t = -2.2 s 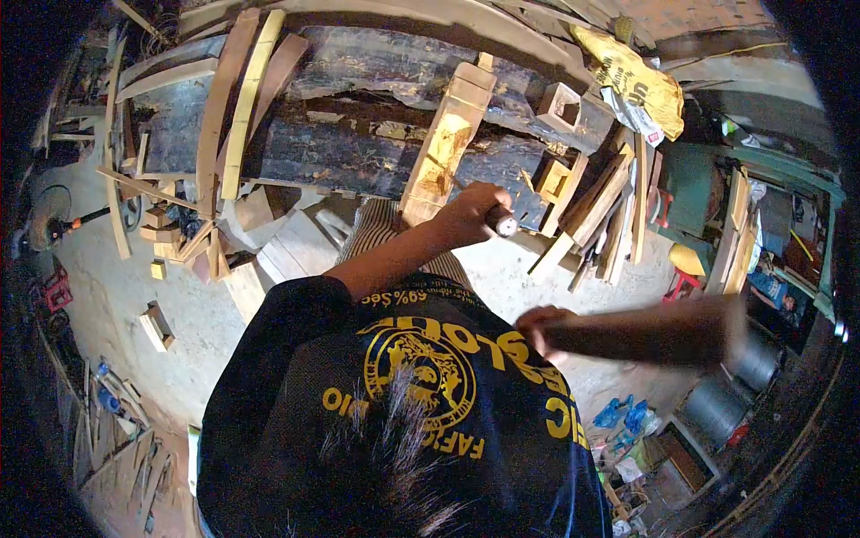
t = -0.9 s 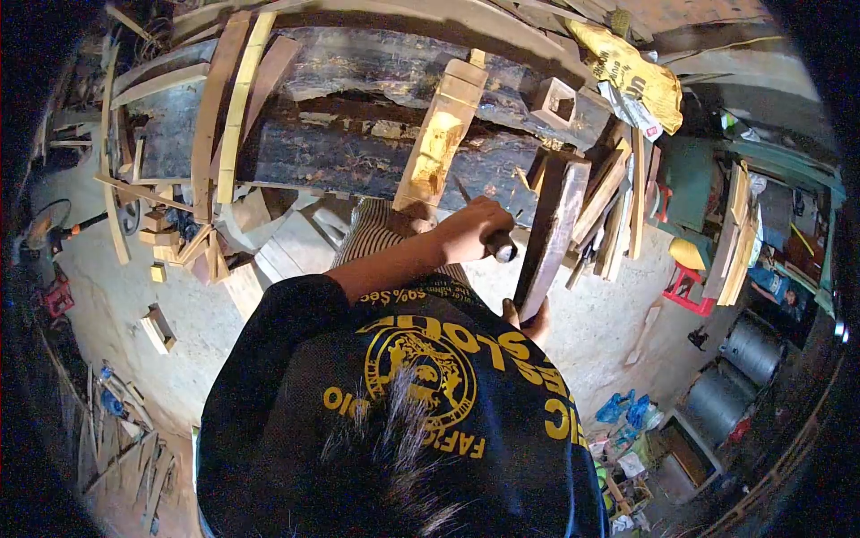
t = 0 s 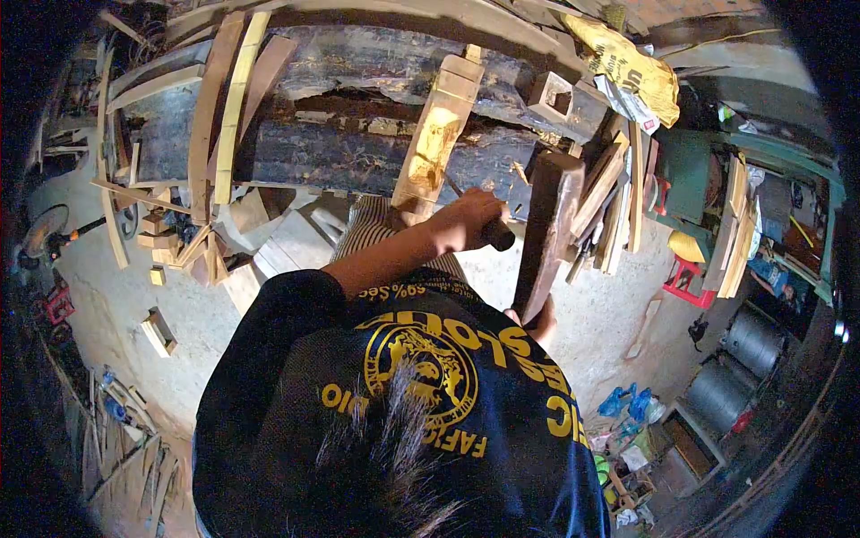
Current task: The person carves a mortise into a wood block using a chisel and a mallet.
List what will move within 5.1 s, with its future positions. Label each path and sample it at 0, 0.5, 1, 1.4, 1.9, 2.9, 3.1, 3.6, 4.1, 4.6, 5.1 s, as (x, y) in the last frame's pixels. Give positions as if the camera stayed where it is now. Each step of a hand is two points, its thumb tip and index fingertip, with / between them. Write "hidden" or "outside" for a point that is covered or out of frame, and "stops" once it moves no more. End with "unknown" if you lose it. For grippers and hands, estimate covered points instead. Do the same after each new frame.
wood-handled chisel: (484, 222) (483, 226) (471, 209) (486, 212) (476, 215) (479, 218) (481, 218) (483, 218) (469, 222) (330, 137) (436, 161)
dark wooden club mallet: (547, 237) (535, 233) (509, 225) (546, 220) (561, 240) (605, 283) (625, 333) (522, 229) (581, 228) (542, 230) (540, 240)
left hand: (496, 234)/(495, 222) (497, 238)/(497, 229) (503, 230)/(511, 219) (497, 227)/(493, 213) (489, 228)/(489, 214) (493, 230)/(490, 217) (492, 229)/(491, 217) (500, 229)/(503, 215) (484, 230)/(477, 219) (348, 110)/(336, 114) (463, 161)/(456, 162)
right hand: (508, 308)/(531, 289) (512, 302)/(541, 282) (495, 299)/(523, 275) (513, 298)/(549, 271) (504, 300)/(536, 285) (533, 311)/(546, 298) (513, 331)/(505, 334) (494, 289)/(525, 267) (516, 293)/(548, 274) (505, 290)/(534, 273) (504, 295)/(535, 279)

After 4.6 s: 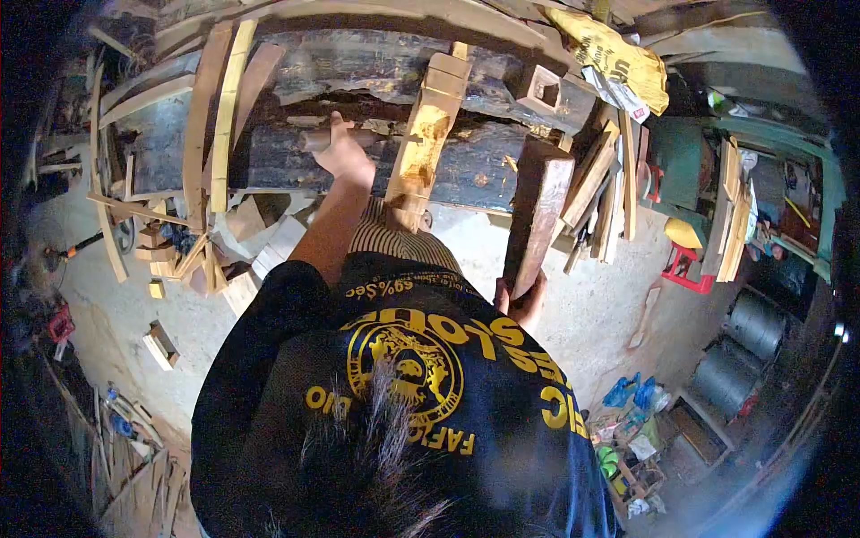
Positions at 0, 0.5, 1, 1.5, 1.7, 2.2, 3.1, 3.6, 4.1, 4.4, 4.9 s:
wood-handled chisel: (322, 139) (428, 156) (490, 203) (492, 203) (481, 210) (474, 213) (463, 198) (479, 211) (484, 210) stops
dark wooden club mallet: (536, 219) (535, 230) (543, 233) (605, 286) (540, 212) (570, 225) (503, 203) (642, 238) (633, 228) (644, 255) (593, 268)
left hand: (339, 111)/(327, 116) (454, 155)/(447, 157) (501, 209)/(515, 198) (509, 221)/(500, 204) (500, 218)/(495, 207) (492, 229)/(486, 219) (496, 214)/(501, 195) (491, 225)/(495, 212) (499, 227)/(503, 215) stops
right hand: (503, 281)/(531, 263) (503, 286)/(532, 269) (508, 287)/(539, 271) (509, 296)/(521, 285) (509, 281)/(543, 263) (514, 286)/(553, 273) (496, 271)/(524, 247) (556, 296)/(610, 283) (550, 291)/(592, 274) (557, 303)/(589, 289) (522, 308)/(554, 288)

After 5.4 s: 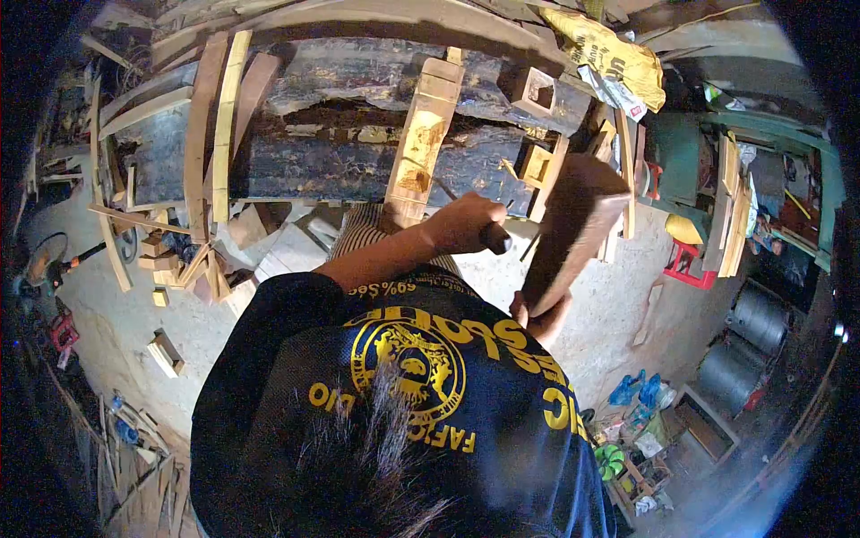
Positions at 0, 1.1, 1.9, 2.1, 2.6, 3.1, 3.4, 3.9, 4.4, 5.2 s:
wood-handled chisel: (480, 223) (474, 209) (473, 210) (443, 210) (464, 219) (433, 219) (392, 121) (392, 150) (406, 152) (469, 168)
dark wooden club mallet: (571, 235) (565, 260) (533, 238) (473, 228) (452, 229) (536, 247) (501, 254) (481, 268) (487, 269) (497, 268)
long wood block with mortise: (422, 140) (422, 140) (422, 140) (422, 140) (422, 140) (422, 140) (422, 140) (422, 140) (427, 146) (473, 153)
left hand: (501, 238)/(488, 225) (490, 224)/(491, 209) (485, 224)/(487, 201) (486, 224)/(484, 212) (468, 223)/(468, 215) (456, 220)/(449, 212) (412, 136)/(394, 131) (404, 166)/(393, 159) (414, 172)/(401, 143) (480, 189)/(462, 164)
right hand: (516, 296)/(551, 281) (497, 293)/(529, 275) (486, 288)/(517, 259) (488, 295)/(509, 264) (488, 295)/(494, 268) (503, 297)/(532, 285) (493, 307)/(513, 294) (483, 312)/(500, 307) (491, 314)/(505, 306) (500, 313)/(512, 305)

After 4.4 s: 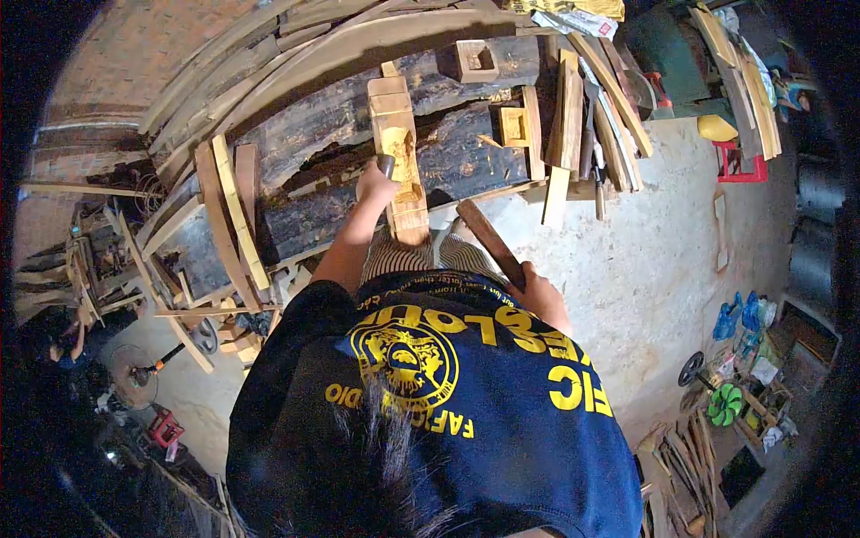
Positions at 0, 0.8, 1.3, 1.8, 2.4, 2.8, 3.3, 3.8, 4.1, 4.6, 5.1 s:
wood-handled chisel: (384, 171) (440, 159) (394, 173) (360, 193) (387, 167) (394, 162) (390, 159) (419, 172) (478, 230) (482, 231) (473, 223)
dark wooden club mallet: (492, 245) (505, 240) (511, 241) (498, 236) (503, 245) (503, 247) (512, 254) (513, 255) (532, 248) (531, 238) (531, 233)
long wood block with mortise: (399, 157) (435, 144) (415, 152) (382, 159) (407, 159) (415, 155) (414, 158) (414, 149) stops
left hand: (398, 185)/(377, 165) (459, 173)/(434, 159) (416, 169)/(397, 158) (372, 171)/(356, 175) (397, 166)/(380, 156) (405, 163)/(386, 147) (406, 161)/(381, 143) (438, 175)/(430, 166) (489, 240)/(492, 227) stops
right hand: (511, 288)/(525, 274) (524, 283)/(536, 271) (526, 281)/(541, 268) (522, 276)/(533, 263) (521, 283)/(536, 272) (522, 285)/(536, 274) (529, 294)/(543, 281) (532, 294)/(545, 280) (545, 293)/(558, 277) (542, 289)/(559, 269) (542, 284)/(558, 263)

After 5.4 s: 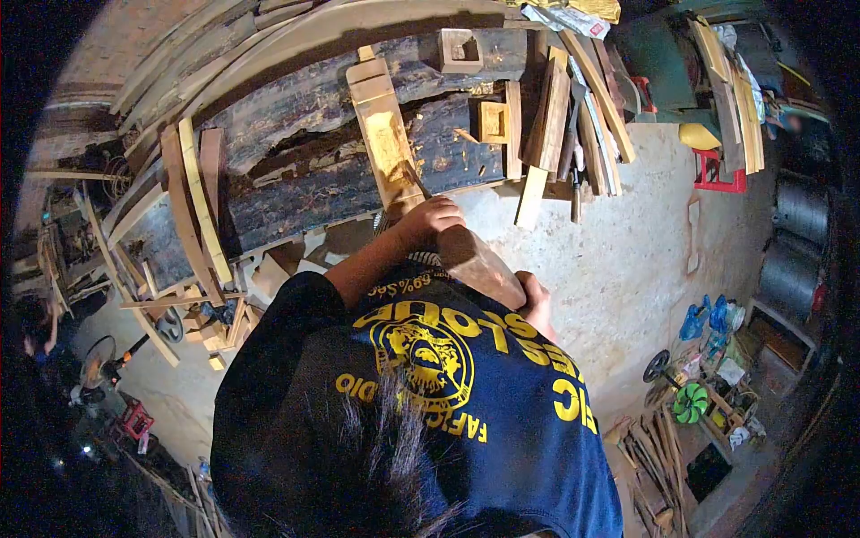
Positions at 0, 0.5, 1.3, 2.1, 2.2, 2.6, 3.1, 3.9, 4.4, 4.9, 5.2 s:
wood-handled chisel: (429, 206) (425, 208) (428, 197) (434, 231) (426, 220) (422, 216) (415, 208) (431, 230) (410, 212) (433, 231) (427, 221)
dark wooden club mallet: (481, 268) (473, 273) (479, 270) (516, 336) (470, 272) (466, 270) (452, 270) (459, 284) (449, 265) (455, 288) (452, 275)
left hand: (453, 236)/(457, 228) (458, 239)/(457, 233) (454, 236)/(454, 230) (445, 238)/(451, 231) (443, 242)/(450, 234) (437, 246)/(444, 239) (437, 246)/(440, 237) (437, 243)/(447, 237) (423, 248)/(434, 242) (437, 243)/(446, 235) (433, 235)/(443, 232)
right hand: (504, 298)/(512, 279) (494, 303)/(504, 285) (503, 297)/(511, 281) (499, 311)/(510, 292) (495, 297)/(502, 280) (492, 295)/(494, 279) (480, 295)/(491, 276) (478, 291)/(485, 270) (476, 290)/(484, 275) (472, 297)/(481, 280) (477, 295)/(487, 278)

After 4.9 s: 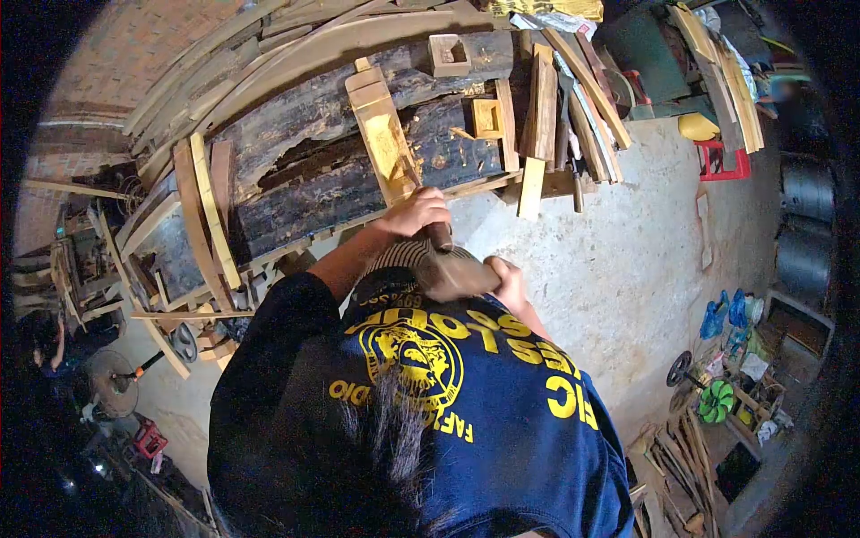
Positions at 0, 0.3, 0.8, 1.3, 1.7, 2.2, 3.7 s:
wood-handled chisel: (433, 219) (427, 213) (344, 100) (395, 138) (393, 143) (397, 147) (395, 151)
dark wooden club mallet: (458, 274) (453, 261) (524, 245) (511, 284) (509, 287) (506, 291) hidden
left hand: (438, 231)/(446, 222) (434, 226)/(444, 222) (374, 103)/(366, 107) (406, 162)/(393, 133) (408, 157)/(401, 137) (402, 152)/(405, 148) (403, 156)/(407, 150)
right hand: (475, 283)/(484, 266) (480, 280)/(490, 262) (527, 287)/(534, 276) (512, 323)/(524, 318) (521, 307)/(534, 302) (529, 322)/(542, 319) (531, 329)/(547, 326)

